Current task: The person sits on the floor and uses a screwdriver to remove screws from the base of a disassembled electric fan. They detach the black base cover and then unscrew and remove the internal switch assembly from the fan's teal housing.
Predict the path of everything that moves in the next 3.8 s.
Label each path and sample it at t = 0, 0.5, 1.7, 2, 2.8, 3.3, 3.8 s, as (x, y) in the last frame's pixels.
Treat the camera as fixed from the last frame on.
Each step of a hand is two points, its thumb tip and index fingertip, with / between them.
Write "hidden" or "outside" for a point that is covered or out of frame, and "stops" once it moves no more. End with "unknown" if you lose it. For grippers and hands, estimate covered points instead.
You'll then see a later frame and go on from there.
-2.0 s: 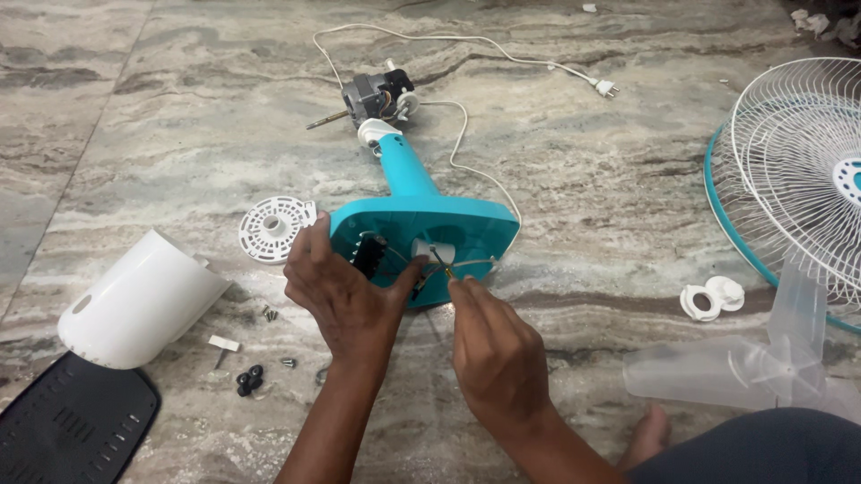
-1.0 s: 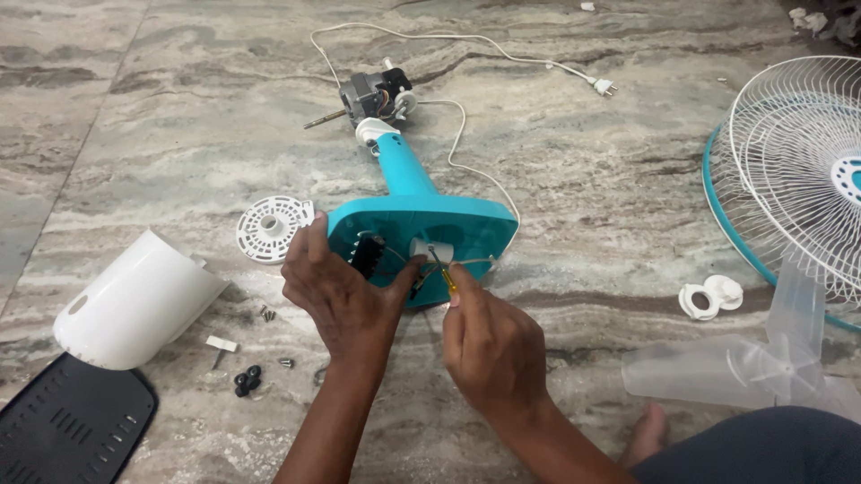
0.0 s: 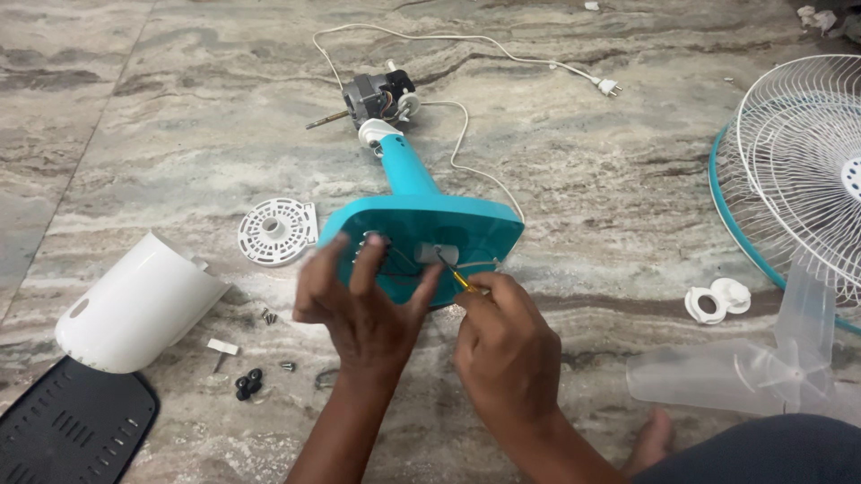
yellow screwdriver: (460, 278) (492, 284) (480, 290) (489, 285) (457, 312) (444, 320) (457, 328)
white cylindrical capacitor: (437, 253) (433, 258) (437, 256) (458, 289) (436, 308) (428, 309) (440, 307)
left hand: (434, 261)/(373, 240) (433, 263)/(446, 271) (424, 266)/(439, 274) (426, 267)/(444, 274) (384, 350)/(389, 341) (287, 379)/(286, 363) (331, 387)/(330, 374)
right hand: (475, 313)/(462, 294) (485, 293)/(480, 278) (477, 298)/(468, 287) (485, 293)/(478, 279) (434, 316)/(443, 294) (431, 327)/(435, 307) (437, 330)/(447, 326)

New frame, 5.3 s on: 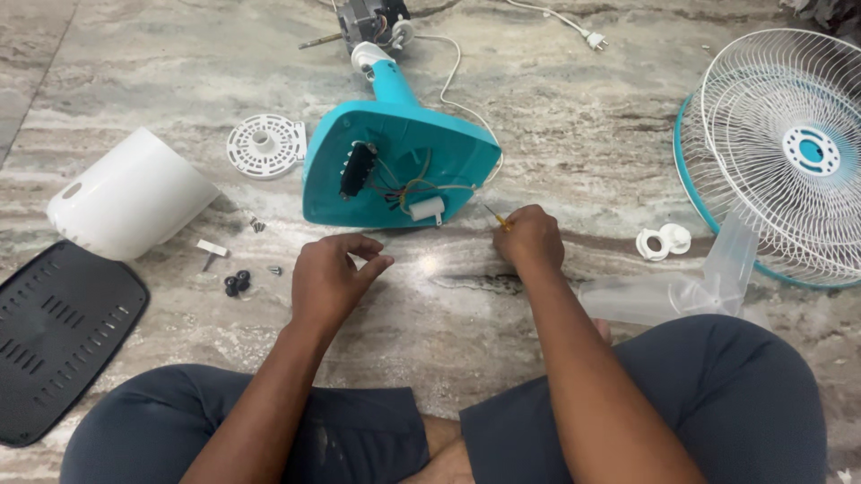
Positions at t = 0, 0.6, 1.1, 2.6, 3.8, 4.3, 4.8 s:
yellow screwdriver: (503, 222) (539, 185) (468, 213) (428, 176) (414, 169) (416, 180) (412, 180)
left hand: (389, 261)/(375, 252) (381, 244)/(369, 241) (366, 224)/(355, 226) (375, 163)/(340, 125) (368, 156)/(354, 128) stops
right hand: (498, 235)/(510, 225) (523, 173)/(530, 178) (452, 200)/(453, 200) (426, 178)/(436, 161) (414, 187)/(424, 155) (413, 189)/(422, 170) (409, 193)/(416, 167)

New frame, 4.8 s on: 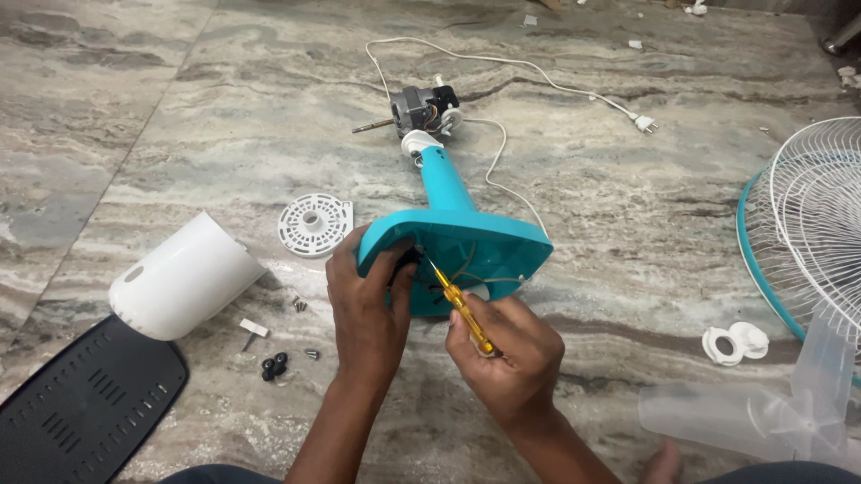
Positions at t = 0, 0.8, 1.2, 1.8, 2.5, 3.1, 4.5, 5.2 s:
yellow screwdriver: (459, 304) (454, 307) (454, 306) (458, 301) (453, 295) (448, 286) (450, 291) (446, 306)
right hand: (455, 316)/(464, 291) (450, 322)/(460, 292) (450, 322)/(457, 292) (449, 312)/(463, 284) (447, 311)/(463, 293) (451, 315)/(457, 289) (445, 311)/(456, 281) (437, 316)/(448, 296)

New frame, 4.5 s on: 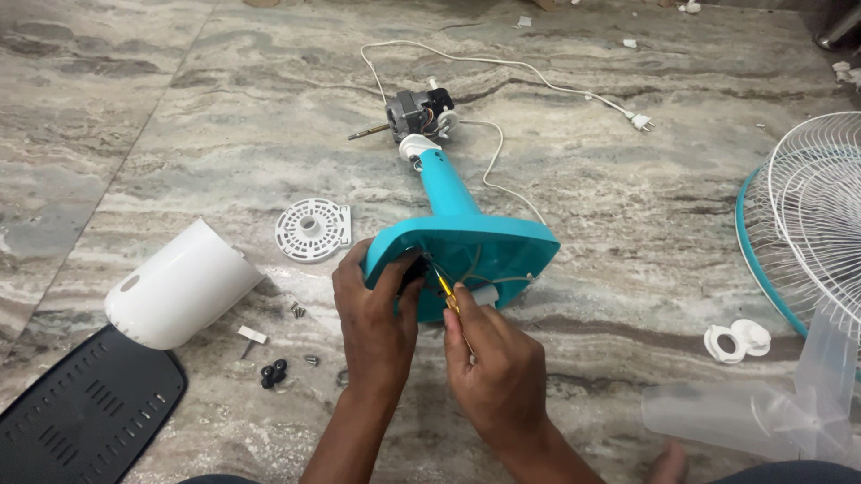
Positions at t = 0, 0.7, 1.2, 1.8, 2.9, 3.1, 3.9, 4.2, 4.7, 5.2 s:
right hand: (446, 317)/(456, 288) (438, 323)/(449, 303) (445, 320)/(449, 303) (462, 316)/(462, 297) (453, 322)/(460, 301) (445, 324)/(459, 314) (451, 325)/(456, 305) (437, 326)/(464, 309) (448, 314)/(464, 303) (455, 321)/(457, 300)

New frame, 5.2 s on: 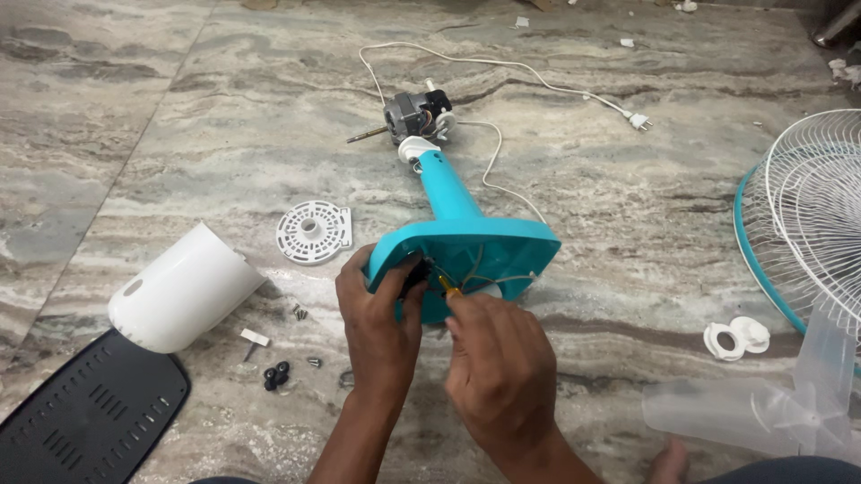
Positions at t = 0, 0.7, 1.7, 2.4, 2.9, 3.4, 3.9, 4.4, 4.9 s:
right hand: (456, 321)/(458, 301) (476, 321)/(464, 291) (454, 319)/(457, 291) (460, 322)/(460, 307) (450, 321)/(454, 303) (446, 324)/(462, 306) (476, 316)/(460, 288) (452, 316)/(463, 305) (461, 312)/(469, 295)

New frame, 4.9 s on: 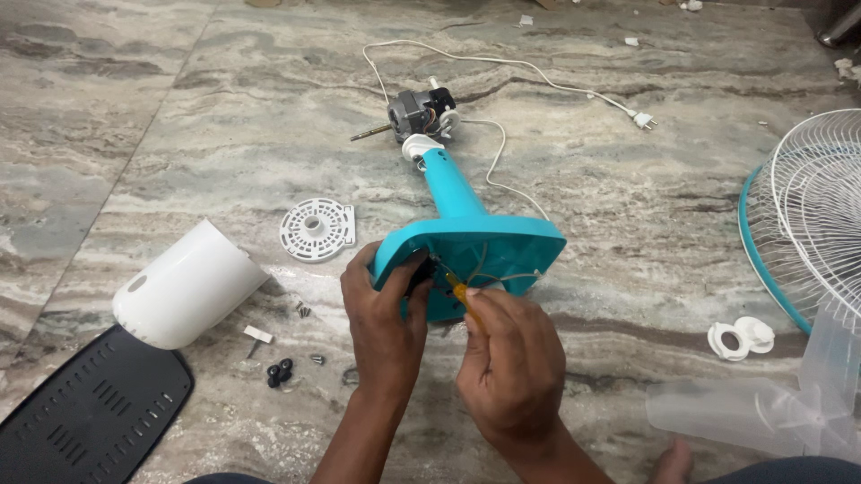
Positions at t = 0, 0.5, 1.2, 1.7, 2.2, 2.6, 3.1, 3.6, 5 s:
yellow screwdriver: (460, 292) (450, 296) (452, 291) (458, 312) (454, 299) (455, 295) (453, 291) (460, 301) (499, 313)
left hand: (426, 285)/(420, 252) (425, 286)/(418, 253) (426, 288)/(417, 255) (426, 285)/(417, 254) (426, 287)/(419, 253) (426, 286)/(419, 251) (427, 285)/(418, 251) (430, 281)/(414, 262) (437, 273)/(427, 275)
right hand: (465, 309)/(473, 292) (436, 327)/(450, 302) (462, 321)/(463, 288) (453, 326)/(464, 296) (444, 325)/(455, 313) (450, 331)/(459, 306) (459, 325)/(463, 298) (471, 334)/(465, 318) (481, 303)/(495, 294)

